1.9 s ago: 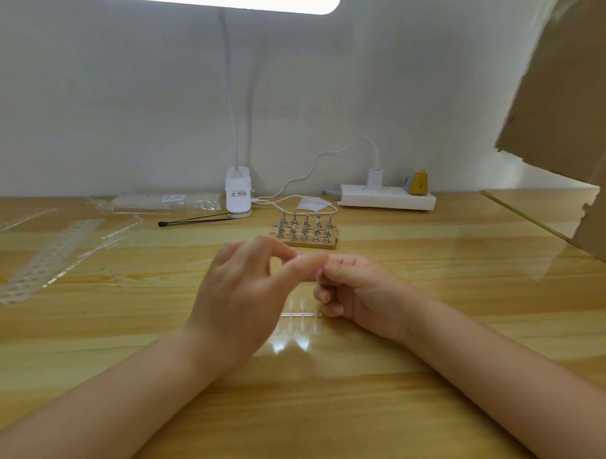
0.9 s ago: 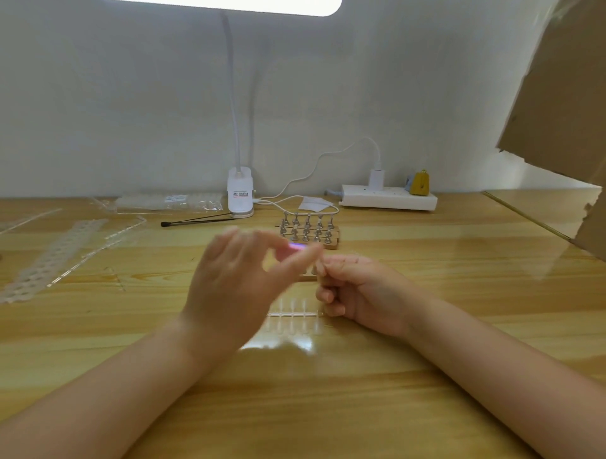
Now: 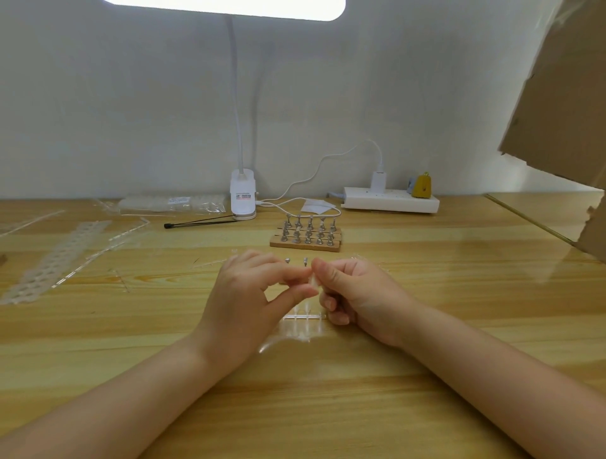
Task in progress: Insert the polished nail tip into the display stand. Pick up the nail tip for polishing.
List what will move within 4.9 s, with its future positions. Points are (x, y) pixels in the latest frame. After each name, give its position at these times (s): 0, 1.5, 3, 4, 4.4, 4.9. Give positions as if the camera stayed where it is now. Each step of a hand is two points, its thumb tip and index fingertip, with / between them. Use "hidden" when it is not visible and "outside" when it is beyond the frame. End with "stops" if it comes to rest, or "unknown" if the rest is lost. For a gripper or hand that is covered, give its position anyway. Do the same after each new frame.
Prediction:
clear nail tip: (312, 276) (291, 265) (306, 276) (316, 263) (352, 256) (355, 259)
metal nail tip holder: hidden (345, 251) hidden (314, 270) (352, 264) (354, 268)
left hand: (316, 288)/(312, 274) (305, 274)/(295, 255) (320, 287)/(311, 267) (313, 276)/(309, 257) (286, 269)/(296, 256) (284, 309)/(278, 275)
right hand: (309, 262)/(311, 287) (340, 256)/(339, 255) (306, 279)/(303, 282) (313, 274)/(314, 271) (347, 261)/(353, 265) (347, 267)/(354, 267)

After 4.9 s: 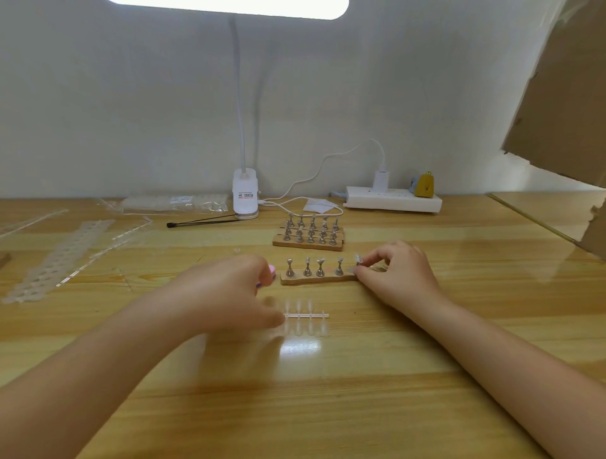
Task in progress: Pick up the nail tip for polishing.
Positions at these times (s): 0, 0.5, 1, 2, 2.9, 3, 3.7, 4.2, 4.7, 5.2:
pink and purple nail buffer: (270, 272) (270, 272) hidden hidden hidden hidden hidden hidden (263, 270) (303, 257)
strip of clear nail tips: (304, 315) (304, 313) (309, 313) (299, 288) (303, 302) (303, 302) (300, 321) stops
clear nail tip: hidden hidden hidden hidden (300, 268) (298, 264) (306, 274) (310, 282) (322, 262) (323, 262)
left hand: (287, 307)/(281, 274) (285, 315)/(284, 292) (302, 312)/(309, 271) (313, 304)/(301, 267) (295, 266)/(294, 271) (294, 263)/(295, 266) (307, 276)/(309, 241) (310, 289)/(305, 234) (268, 261)/(263, 256) (300, 262)/(309, 248)
right hand: (350, 266)/(357, 266) (346, 267)/(349, 263) (354, 264)/(359, 249) (307, 279)/(308, 293) (303, 292)/(311, 302) (302, 295)/(310, 304) (308, 273)/(300, 280) (308, 281)/(309, 290) (323, 263)/(320, 268) (322, 267)/(321, 268)

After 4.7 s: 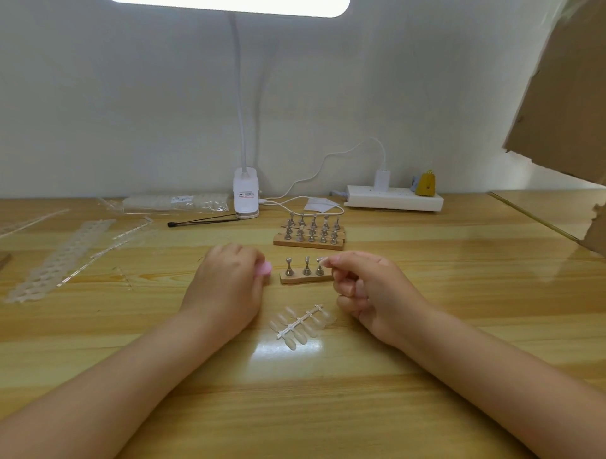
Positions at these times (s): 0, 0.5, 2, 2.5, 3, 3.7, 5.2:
pink and purple nail buffer: (264, 269) (304, 256) (321, 271) (315, 272) (310, 272) (308, 269) (303, 274)
left hand: (269, 260)/(263, 256) (301, 262)/(310, 247) (306, 268)/(315, 256) (326, 280)/(323, 268) (308, 274)/(316, 261) (307, 278)/(306, 258) (303, 278)/(306, 258)
right hand: (325, 262)/(321, 267) (323, 266)/(323, 267) (323, 267)/(326, 270) (321, 271)/(325, 274) (326, 262)/(328, 260) (324, 261)/(325, 264) (316, 266)/(312, 276)

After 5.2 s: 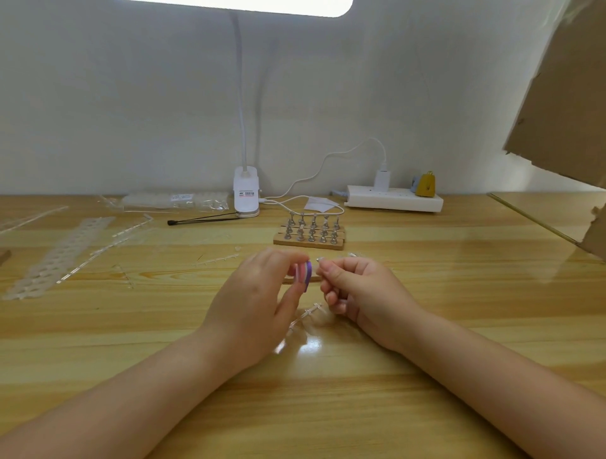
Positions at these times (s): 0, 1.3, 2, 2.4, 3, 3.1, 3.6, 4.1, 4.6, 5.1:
pink and purple nail buffer: (303, 274) (305, 267) (308, 261) (335, 273) (333, 271) (333, 271) (308, 260) (335, 274) (271, 276) hidden
clear nail tip: (319, 262) (327, 252) (329, 250) (329, 250) (329, 250) (329, 250) (330, 250) (327, 251) (324, 252) (314, 273)
left hand: (303, 278)/(306, 257) (298, 272)/(309, 247) (307, 261)/(315, 244) (316, 274)/(331, 255) (297, 266)/(323, 251) (310, 272)/(336, 261) (289, 270)/(308, 247) (309, 275)/(327, 255) (308, 266)/(303, 253) (321, 285)/(316, 274)
right hand: (316, 266)/(312, 276) (321, 255)/(317, 271) (323, 254)/(319, 269) (320, 256)/(317, 269) (322, 257)/(318, 270) (316, 263)/(310, 269) (323, 255)/(323, 273) (319, 263)/(314, 272) (320, 257)/(317, 275) (310, 261)/(313, 285)

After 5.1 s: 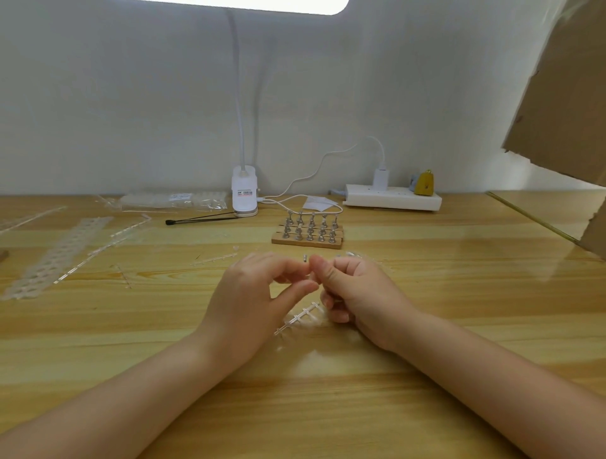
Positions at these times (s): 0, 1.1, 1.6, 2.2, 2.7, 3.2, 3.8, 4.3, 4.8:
pink and purple nail buffer: hidden (263, 257) (326, 275) (313, 261) (285, 259) (329, 266) (327, 264) (295, 255) (310, 260)
left hand: (318, 284)/(313, 272) (271, 247)/(266, 238) (314, 272)/(326, 256) (307, 257)/(323, 253) (279, 258)/(292, 243) (308, 263)/(318, 249) (310, 264)/(319, 250) (288, 255)/(299, 242) (288, 262)/(304, 248)
right hand: (308, 259)/(311, 284) (307, 270)/(307, 277) (307, 270)/(303, 277) (306, 268)/(301, 275) (317, 266)/(310, 273) (314, 267)/(306, 274) (315, 267)/(307, 274) (318, 269)/(313, 277) (314, 268)/(313, 277)

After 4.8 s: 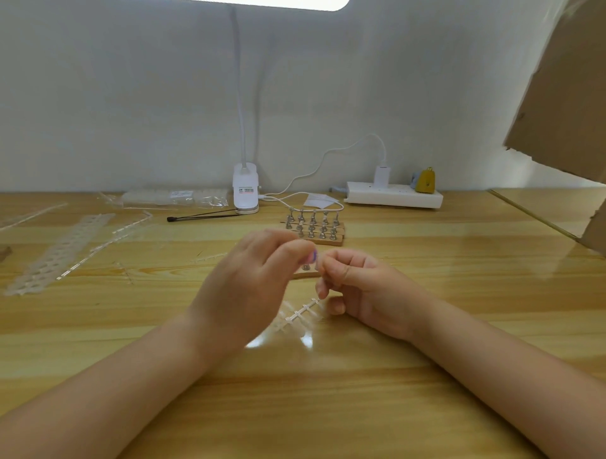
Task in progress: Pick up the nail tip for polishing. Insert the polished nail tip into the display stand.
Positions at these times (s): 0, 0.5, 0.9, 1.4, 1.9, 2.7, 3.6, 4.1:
pink and purple nail buffer: (312, 256) (328, 263) hidden hidden hidden hidden hidden hidden
clear nail tip: (320, 265) (316, 264) (314, 263) (307, 269) (288, 270) (297, 258) (306, 265) (308, 270)
metal nail tip holder: hidden hidden hidden (338, 256) (338, 262) (320, 261) (312, 270) (313, 273)
left hand: (290, 259)/(305, 245) (303, 259)/(315, 246) (260, 257)/(258, 240) (311, 277)/(305, 266) (293, 273)/(288, 266) (303, 264)/(296, 252) (309, 272)/(305, 257) (311, 277)/(314, 260)
right hand: (315, 265)/(314, 273) (315, 265)/(311, 273) (315, 268)/(310, 270) (305, 272)/(302, 280) (337, 258)/(342, 269) (319, 269)/(317, 269) (311, 275)/(306, 272) (315, 277)/(309, 274)

